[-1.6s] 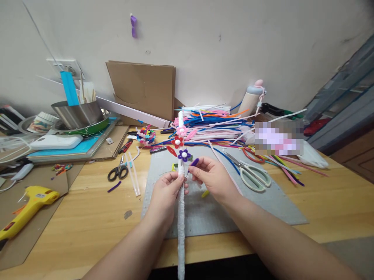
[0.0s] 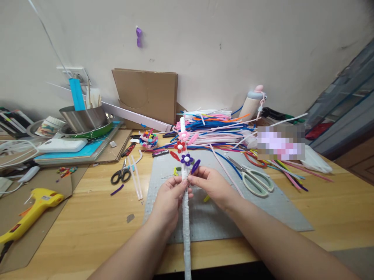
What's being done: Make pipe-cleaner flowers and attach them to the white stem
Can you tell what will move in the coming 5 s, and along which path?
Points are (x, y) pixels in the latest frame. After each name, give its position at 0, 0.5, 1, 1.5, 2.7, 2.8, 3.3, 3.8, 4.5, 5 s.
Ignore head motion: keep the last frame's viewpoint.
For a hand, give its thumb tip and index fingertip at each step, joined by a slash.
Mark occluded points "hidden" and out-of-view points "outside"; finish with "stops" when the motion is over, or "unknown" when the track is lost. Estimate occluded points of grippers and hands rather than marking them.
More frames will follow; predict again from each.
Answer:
right hand: (187, 178)/(187, 177) (188, 177)/(187, 176) (187, 177)/(186, 176) (187, 176)/(187, 178) (186, 177)/(187, 178) (187, 177)/(188, 178) (189, 174)/(188, 173) (193, 171)/(191, 173) (197, 167)/(196, 167) (204, 166)/(199, 163)

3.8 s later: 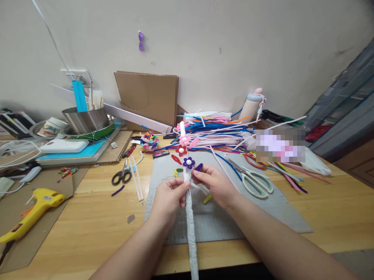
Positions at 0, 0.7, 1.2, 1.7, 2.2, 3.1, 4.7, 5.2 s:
white stem with pipe-cleaner flowers: (188, 182) (188, 182) (189, 182) (189, 182) (191, 182) (192, 182) (179, 184) (181, 184)
purple pipe-cleaner leaf: (199, 168) (196, 168) (199, 168) (199, 170) (199, 171) (200, 171) (181, 161) (180, 160)
left hand: (193, 181)/(190, 186) (192, 182)/(189, 186) (193, 183)/(191, 187) (194, 183)/(192, 186) (195, 183)/(194, 188) (197, 184)/(193, 189) (183, 176)/(180, 180) (182, 175)/(180, 181)
right hand: (194, 171)/(192, 174) (197, 168)/(196, 168) (204, 167)/(199, 164) (201, 166)/(202, 166) (200, 166)/(203, 167) (201, 165)/(204, 167) (183, 196)/(179, 197) (189, 187)/(190, 193)

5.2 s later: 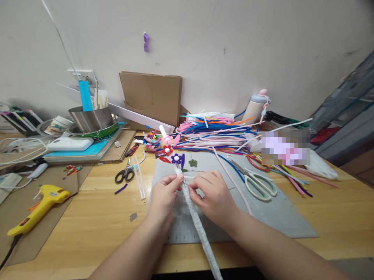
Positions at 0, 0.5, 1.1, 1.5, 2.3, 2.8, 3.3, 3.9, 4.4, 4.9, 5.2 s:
white stem with pipe-cleaner flowers: (183, 184) (183, 183) (193, 183) (191, 183) (191, 183) (190, 183) (188, 183) (184, 182) (202, 190) (239, 253) outside
purple pipe-cleaner leaf: (183, 160) (183, 161) (200, 167) (202, 169) (200, 168) (200, 169) (201, 171) (191, 162) (221, 200) outside hidden
left hand: (184, 175)/(182, 180) (187, 176)/(184, 181) (200, 184)/(195, 189) (198, 183)/(195, 189) (197, 183)/(194, 188) (196, 181)/(193, 186) (195, 181)/(192, 185) (190, 176)/(186, 180) (204, 195)/(203, 199) (243, 262)/(243, 263) outside
right hand: (192, 187)/(193, 193) (189, 192)/(189, 195) (195, 176)/(192, 171) (196, 179)/(193, 175) (194, 178)/(192, 174) (193, 178)/(191, 175) (191, 178)/(192, 178) (197, 185)/(196, 189) (229, 200)/(237, 211) (232, 237)/(253, 248) (267, 277)/(269, 266)

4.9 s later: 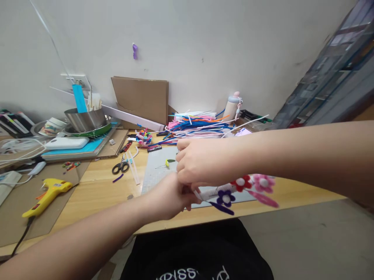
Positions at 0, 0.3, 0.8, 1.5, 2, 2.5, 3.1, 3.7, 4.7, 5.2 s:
white stem with pipe-cleaner flowers: (198, 196) (207, 213) (179, 173) (182, 173) (182, 173) (168, 170) (201, 204) (195, 197) (181, 176) (184, 171)
purple pipe-cleaner leaf: (222, 208) (235, 240) (196, 159) (191, 154) (192, 157) (186, 160) (230, 197) (218, 186) (197, 165) (198, 161)
left hand: (199, 200)/(199, 200) (208, 220)/(204, 217) (186, 173)/(182, 179) (187, 169)/(183, 173) (187, 173)/(189, 176) (172, 174)/(172, 179) (200, 211)/(204, 217) (197, 203)/(198, 208) (185, 179)/(185, 183) (184, 180)/(188, 176)
right hand: (192, 185)/(201, 186) (203, 195)/(206, 192) (195, 179)/(194, 187) (182, 176)/(176, 189) (184, 179)/(180, 192) (266, 132)/(252, 131) (192, 196)/(192, 199) (186, 187)/(187, 189) (184, 181)/(189, 185) (187, 179)/(188, 182)

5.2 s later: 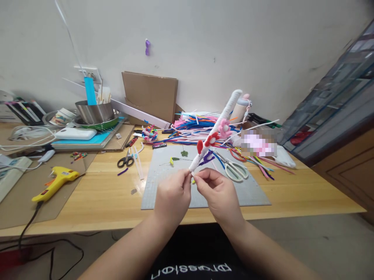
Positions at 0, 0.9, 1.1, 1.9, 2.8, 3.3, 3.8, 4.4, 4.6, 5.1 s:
white stem with pipe-cleaner flowers: (192, 169) (212, 205) (212, 206) (200, 177) (193, 174) (192, 175) (187, 169) (169, 155) (168, 155) (163, 155)
purple pipe-cleaner leaf: (207, 160) (237, 208) (237, 210) (224, 180) (193, 159) (197, 156) (189, 154) (174, 142) (172, 141) (168, 144)
left hand: (191, 177)/(195, 174) (208, 210)/(213, 218) (208, 211)/(211, 219) (202, 183)/(199, 188) (194, 177)/(194, 174) (194, 174)/(193, 173) (189, 170)/(191, 171) (172, 156)/(174, 160) (171, 155)/(172, 158) (166, 155)/(167, 158)

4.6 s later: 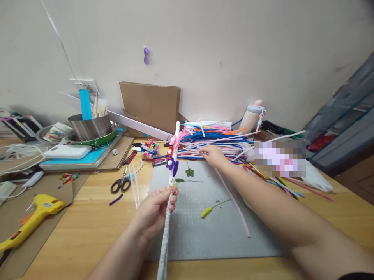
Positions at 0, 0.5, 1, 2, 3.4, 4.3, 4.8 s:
white stem with pipe-cleaner flowers: (170, 188) (164, 186) (165, 194) (192, 225) (193, 218) outside (196, 234)
purple pipe-cleaner leaf: (175, 168) (171, 170) (175, 173) hidden hidden outside (239, 245)
white pipe cleaner: hidden (193, 137) (197, 123) (272, 212) (273, 213) outside (264, 223)
left hand: (174, 187)/(176, 192) (169, 186)/(170, 190) (171, 190)/(171, 198) (198, 229)/(198, 226) (199, 227)/(200, 230) outside (197, 244)/(196, 252)
right hand: (203, 154)/(200, 153) (197, 139)/(194, 140) (203, 125)/(201, 125) (207, 233)/(209, 234) (206, 226)/(208, 235) (236, 278)/outside (219, 239)/(208, 237)

